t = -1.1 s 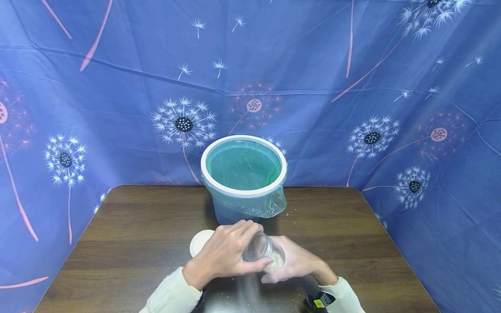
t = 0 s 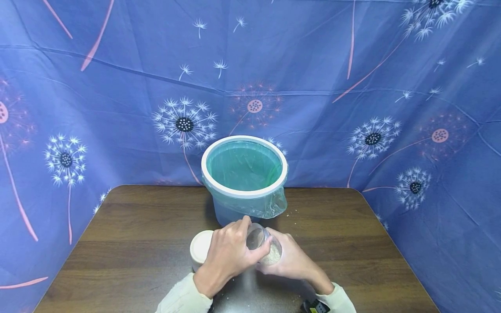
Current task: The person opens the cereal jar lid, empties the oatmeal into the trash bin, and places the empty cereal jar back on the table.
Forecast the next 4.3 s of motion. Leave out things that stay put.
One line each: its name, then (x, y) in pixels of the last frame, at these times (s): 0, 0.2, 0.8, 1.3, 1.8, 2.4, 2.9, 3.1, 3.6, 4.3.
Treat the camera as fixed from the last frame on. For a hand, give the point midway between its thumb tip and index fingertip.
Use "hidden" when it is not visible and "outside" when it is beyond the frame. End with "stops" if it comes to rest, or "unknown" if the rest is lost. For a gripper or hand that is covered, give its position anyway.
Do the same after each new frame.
clear plastic oatmeal jar: (266, 248) (266, 247) (266, 246) (270, 252) (270, 253) (266, 249) (266, 246) (266, 245) (275, 246) (288, 240)
clear round jar lid: (255, 237) (255, 237) (256, 237) (257, 245) (256, 246) (254, 241) (250, 235) (251, 236) (256, 248) (264, 261)
left hand: (262, 241) (262, 240) (265, 239) (274, 248) (270, 249) (263, 245) (261, 238) (260, 238) (269, 244) (274, 262)
right hand: (259, 256) (260, 256) (260, 255) (264, 266) (264, 269) (259, 261) (259, 256) (261, 258) (270, 254) (285, 246)

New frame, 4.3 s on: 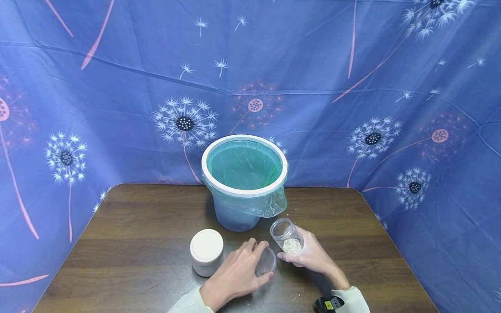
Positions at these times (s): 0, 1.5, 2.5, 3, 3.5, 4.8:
clear plastic oatmeal jar: (288, 239) (290, 236) (296, 229) (299, 226) (303, 221) (306, 171)
left hand: (274, 261) (278, 264) (260, 188) (221, 148) (210, 155) (210, 160)
right hand: (284, 245) (289, 242) (297, 232) (300, 231) (303, 227) (308, 173)

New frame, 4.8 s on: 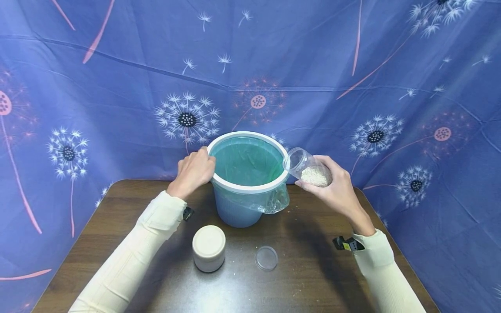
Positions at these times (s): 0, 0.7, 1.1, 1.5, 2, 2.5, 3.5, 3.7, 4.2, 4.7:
clear plastic oatmeal jar: (308, 169) (296, 155) (293, 152) (287, 150) (282, 150) (280, 151) stops
right hand: (311, 171) (300, 157) (297, 153) (293, 152) (288, 151) (286, 151) (283, 151) stops

